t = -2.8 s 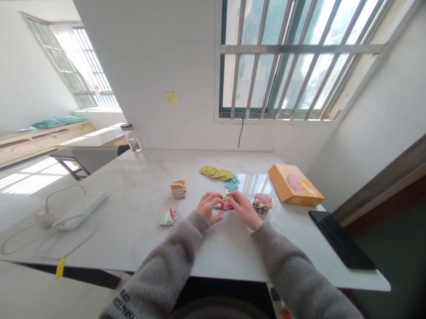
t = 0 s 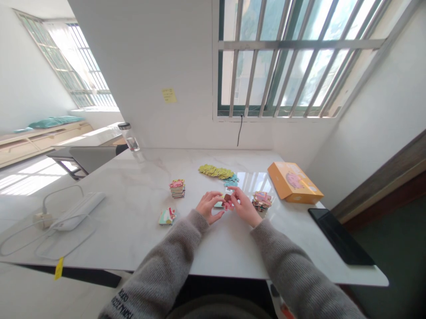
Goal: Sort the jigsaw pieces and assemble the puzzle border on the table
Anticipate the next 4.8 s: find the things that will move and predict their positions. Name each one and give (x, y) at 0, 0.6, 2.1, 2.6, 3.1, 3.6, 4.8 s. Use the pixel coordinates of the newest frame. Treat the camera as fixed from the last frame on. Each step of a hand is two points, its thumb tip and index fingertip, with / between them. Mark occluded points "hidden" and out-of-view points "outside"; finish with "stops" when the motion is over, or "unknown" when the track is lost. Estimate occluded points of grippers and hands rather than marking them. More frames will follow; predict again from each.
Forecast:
brown and pink corner piece: (226, 201) (224, 202) (168, 215) stops
mint green edge piece: (218, 205) (218, 205) (218, 205) (218, 205) (219, 201) (220, 200) (196, 189)
left hand: (222, 211)/(225, 204) (222, 212)/(226, 205) (160, 222)/(164, 217) (166, 219)/(170, 215) (215, 209)/(218, 201) (215, 207)/(218, 205) (191, 197)/(195, 191)
right hand: (231, 196)/(227, 190) (226, 199)/(224, 189) (227, 202)/(223, 190) (225, 206)/(220, 201) (229, 205)/(223, 203) (224, 208)/(222, 203) (227, 203)/(225, 188)

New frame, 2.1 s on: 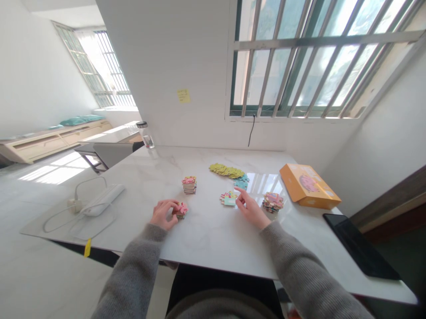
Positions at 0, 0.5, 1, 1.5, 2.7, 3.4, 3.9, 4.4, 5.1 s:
mint green edge piece: (229, 200) (229, 200) (230, 199) (231, 198) (208, 186) (190, 180) stops
left hand: (173, 215)/(177, 211) (179, 213)/(183, 210) (225, 207)/(228, 200) (225, 205)/(228, 204) (203, 194)/(207, 189) (187, 185)/(193, 178) (229, 206)/(230, 199) (225, 205)/(229, 199) (227, 194)/(221, 190)
right hand: (238, 200)/(233, 189) (235, 205)/(231, 200) (240, 204)/(233, 201) (234, 206)/(233, 202) (238, 201)/(236, 187) (239, 201)/(235, 188) (243, 204)/(235, 193) (235, 205)/(231, 195) (232, 207)/(229, 196)

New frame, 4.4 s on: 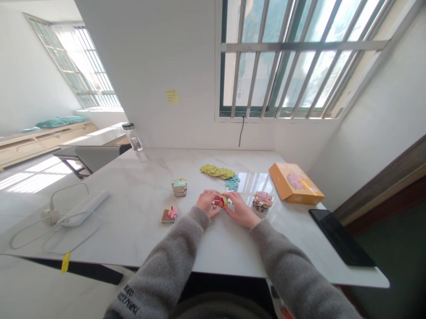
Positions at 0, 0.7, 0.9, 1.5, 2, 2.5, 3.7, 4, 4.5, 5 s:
red and pink striped piece: (221, 201) (219, 198) (217, 199) (219, 197) (263, 199) (261, 201) hidden hidden hidden hidden
yellow-green jigsaw piece: hidden (219, 204) (219, 204) (219, 204) (219, 204) (219, 204) (264, 197) stops
blue and orange jigsaw piece: hidden hidden hidden hidden hidden hidden (220, 198) (220, 198) (221, 198) (227, 208)
left hand: (216, 207)/(220, 200) (217, 195)/(212, 191) (217, 196)/(210, 192) (217, 194)/(213, 191) (215, 203)/(215, 199) (215, 206)/(216, 200) (217, 207)/(220, 197) (216, 206)/(218, 197) (224, 207)/(221, 198) (227, 220)/(228, 205)
right hand: (225, 206)/(221, 196) (222, 208)/(219, 197) (225, 211)/(217, 200) (226, 209)/(221, 199) (264, 200)/(267, 193) (260, 203)/(258, 198) (263, 200)/(266, 196) (264, 199)/(269, 198) (246, 212)/(240, 209) (239, 217)/(232, 209)

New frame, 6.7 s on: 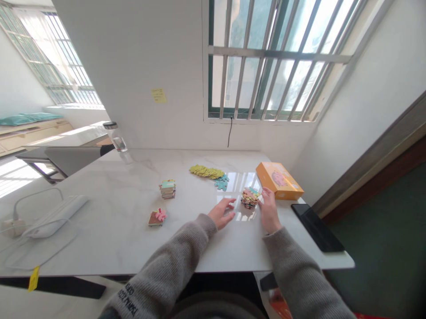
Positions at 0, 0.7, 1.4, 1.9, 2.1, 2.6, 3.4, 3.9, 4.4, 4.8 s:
bunch of teal-backed pieces: (222, 182) (222, 182) (222, 182) (222, 182) (222, 182) (222, 182) (218, 182) (218, 183) (212, 195) (215, 198)
left hand: (236, 215)/(237, 201) (249, 201)/(248, 196) (240, 194)/(240, 195) (240, 194)/(242, 194) (244, 193)/(245, 193) (222, 195)/(223, 192) (208, 197)/(211, 194) (209, 196)/(211, 194) (211, 197)/(210, 186) (216, 207)/(213, 194)
right hand: (264, 192)/(262, 188) (263, 192)/(261, 188) (266, 189)/(264, 185) (264, 191)/(263, 187) (266, 190)/(264, 186) (245, 206)/(239, 192) (218, 182)/(220, 176) (217, 184)/(221, 179) (218, 195)/(213, 193) (221, 204)/(215, 190)

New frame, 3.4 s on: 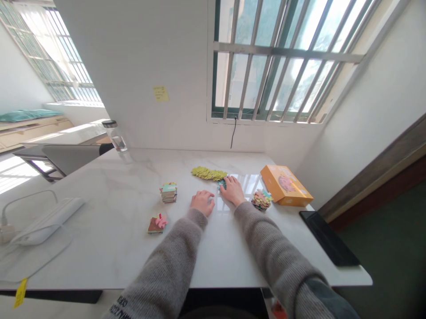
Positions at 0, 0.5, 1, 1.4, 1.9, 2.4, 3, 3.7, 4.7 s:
bunch of teal-backed pieces: (222, 185) (221, 186) (215, 199) (219, 202) (222, 206) (222, 206) (221, 201) (222, 203) (221, 207)
left hand: (212, 201)/(214, 198) (212, 200)/(214, 197) (215, 201)/(213, 189) (220, 212)/(217, 198) (222, 211)/(221, 205) (219, 215)/(216, 192) (219, 209)/(218, 194) (220, 208)/(216, 206) (219, 210)/(217, 201)
right hand: (221, 185)/(224, 178) (221, 188)/(224, 182) (222, 199)/(217, 197) (225, 209)/(219, 194) (223, 211)/(223, 206) (225, 211)/(223, 204) (225, 205)/(221, 194) (226, 206)/(220, 192) (227, 209)/(222, 199)

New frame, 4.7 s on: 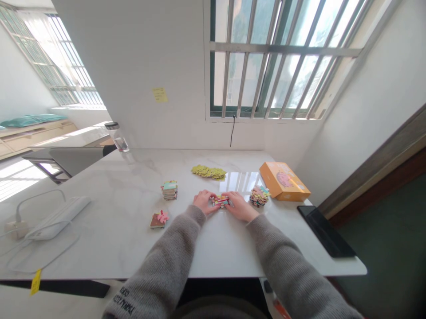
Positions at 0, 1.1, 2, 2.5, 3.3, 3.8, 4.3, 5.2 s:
red and white jigsaw piece: (220, 200) (225, 193) (260, 190) stops
yellow and pink edge piece: hidden hidden (221, 200) (221, 200) (228, 199) (235, 208) (232, 206) (170, 183)
left hand: (218, 207)/(216, 198) (220, 196)/(217, 196) (216, 201)/(217, 196) (217, 205)/(219, 198) (227, 208)/(225, 202) (230, 216)/(231, 209) (226, 216)/(231, 207) (164, 189)/(164, 187)
right hand: (226, 205)/(221, 196) (227, 195)/(224, 187) (258, 192)/(260, 186) (258, 194)/(261, 191) (235, 205)/(233, 197) (239, 200)/(237, 193) (237, 201)/(238, 199) (232, 208)/(230, 195)

